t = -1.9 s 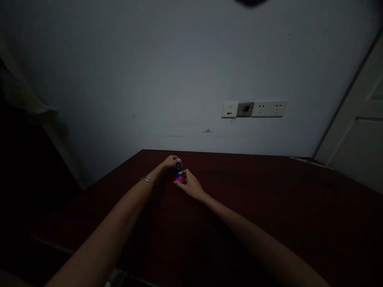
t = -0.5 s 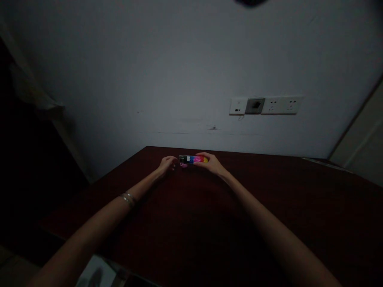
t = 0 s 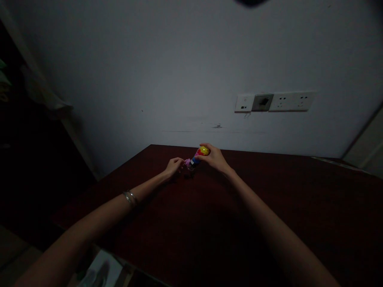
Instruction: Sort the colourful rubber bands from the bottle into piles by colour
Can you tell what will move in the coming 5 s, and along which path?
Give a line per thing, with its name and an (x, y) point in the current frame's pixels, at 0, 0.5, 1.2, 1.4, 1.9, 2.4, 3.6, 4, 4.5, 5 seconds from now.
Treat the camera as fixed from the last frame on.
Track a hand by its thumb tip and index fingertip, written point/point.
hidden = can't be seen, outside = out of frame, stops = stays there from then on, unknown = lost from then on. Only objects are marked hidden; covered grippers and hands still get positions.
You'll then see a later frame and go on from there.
clear plastic bottle: (198, 157) (194, 158) (189, 158) (190, 159) (190, 160) (197, 154) stops
left hand: (183, 161)/(185, 164) (177, 172)/(180, 169) (192, 169)/(194, 164) (190, 170)/(193, 165) (189, 171)/(192, 167) (179, 141)/(184, 143) (188, 160)/(194, 159) stops
right hand: (196, 157)/(199, 147) (192, 157)/(190, 142) (194, 156)/(190, 140) (193, 158)/(188, 144) (191, 158)/(191, 143) (194, 153)/(197, 138) (193, 159)/(194, 143) (194, 159)/(195, 142) stops

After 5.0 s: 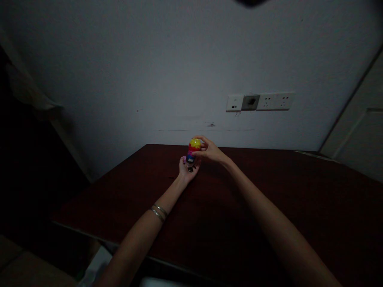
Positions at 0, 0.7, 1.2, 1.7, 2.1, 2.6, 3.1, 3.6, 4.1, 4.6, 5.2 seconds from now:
clear plastic bottle: (193, 151) (196, 144) (204, 148) (206, 150) (202, 148) (202, 146) (209, 144) (197, 143) (195, 150) (202, 145) (206, 146)
left hand: (186, 157)/(192, 155) (190, 158)/(194, 158) (188, 157)/(191, 160) (200, 161)/(201, 157) (196, 159)/(197, 159) (198, 159)/(196, 161) (194, 162)/(192, 163) (187, 159)/(195, 159) (187, 157)/(194, 157) (187, 156)/(190, 159) (202, 165)/(198, 152)
right hand: (195, 157)/(192, 142) (197, 147)/(198, 131) (207, 141)/(205, 140) (210, 143)/(207, 146) (204, 145)/(207, 141) (206, 144)/(208, 138) (212, 141)/(216, 136) (196, 148)/(197, 132) (196, 155)/(194, 140) (205, 141)/(208, 134) (210, 143)/(211, 138)

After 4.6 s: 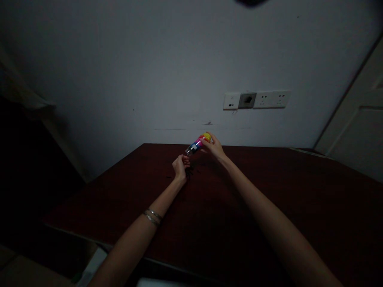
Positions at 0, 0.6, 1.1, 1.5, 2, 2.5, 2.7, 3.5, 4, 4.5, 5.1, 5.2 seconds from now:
clear plastic bottle: (198, 144) (202, 145) (202, 148) (205, 149) (204, 147) (204, 149) (200, 151) (184, 146) (188, 145) (190, 145) (184, 145) (185, 146)
left hand: (183, 156)/(187, 158) (199, 164)/(195, 151) (202, 173)/(201, 155) (199, 168)/(200, 158) (191, 165)/(191, 159) (189, 156)/(194, 158) (195, 150)/(201, 154) (185, 142)/(185, 141) (188, 143)/(190, 142) (190, 144)/(194, 144) (185, 145)/(187, 143) (187, 147)/(188, 144)
right hand: (201, 140)/(204, 132) (206, 142)/(208, 137) (205, 148)/(205, 139) (208, 147)/(209, 140) (207, 144)/(210, 135) (206, 142)/(202, 141) (201, 143)/(198, 143) (198, 157)/(191, 151) (195, 163)/(191, 147) (194, 166)/(190, 148) (193, 167)/(188, 159) (192, 167)/(190, 163)

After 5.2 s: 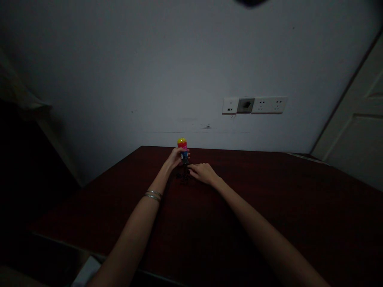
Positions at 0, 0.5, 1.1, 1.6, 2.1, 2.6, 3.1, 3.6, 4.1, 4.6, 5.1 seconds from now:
left hand: (185, 151)/(187, 148) (186, 145)/(187, 146) (189, 148)/(194, 148) (186, 147)/(189, 147) (184, 146)/(185, 147) (186, 149)/(186, 145) (181, 146)/(184, 145) (185, 147)/(189, 147) (190, 149)/(195, 150) (186, 147)/(190, 148) (184, 145)/(185, 146)
right hand: (190, 171)/(188, 167) (193, 167)/(190, 158) (192, 169)/(192, 153) (189, 170)/(188, 158) (192, 169)/(193, 168) (193, 165)/(193, 168) (190, 169)/(191, 167) (193, 166)/(191, 153) (190, 169)/(192, 154) (189, 165)/(189, 158) (191, 169)/(190, 166)

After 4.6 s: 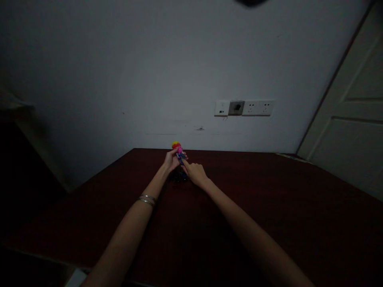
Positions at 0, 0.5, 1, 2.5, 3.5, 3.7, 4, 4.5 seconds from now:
right hand: (183, 167)/(183, 160) (184, 171)/(184, 168) (187, 170)/(186, 154) (183, 171)/(183, 156) (184, 172)/(183, 158) (185, 169)/(183, 159) (185, 167)/(183, 162) (184, 170)/(185, 168)

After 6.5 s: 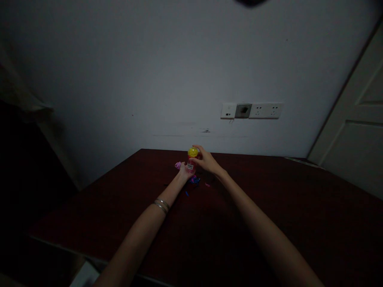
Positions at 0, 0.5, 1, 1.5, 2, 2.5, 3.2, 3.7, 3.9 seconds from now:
clear plastic bottle: (192, 159) (195, 154) (195, 158) (188, 151) (183, 148) (192, 151) (184, 149) (195, 149) (194, 150)
left hand: (189, 160)/(192, 158) (194, 159)/(194, 161) (191, 159)/(195, 155) (190, 152)/(190, 152) (185, 145)/(187, 148) (193, 150)/(195, 151) (187, 150)/(187, 149) (196, 148)/(198, 149) (197, 149)/(198, 150)
right hand: (192, 160)/(192, 146) (195, 156)/(197, 141) (194, 157)/(198, 144) (200, 157)/(198, 153) (193, 168)/(191, 152) (189, 170)/(189, 156) (196, 171)/(189, 163) (193, 169)/(193, 152) (194, 171)/(192, 158)

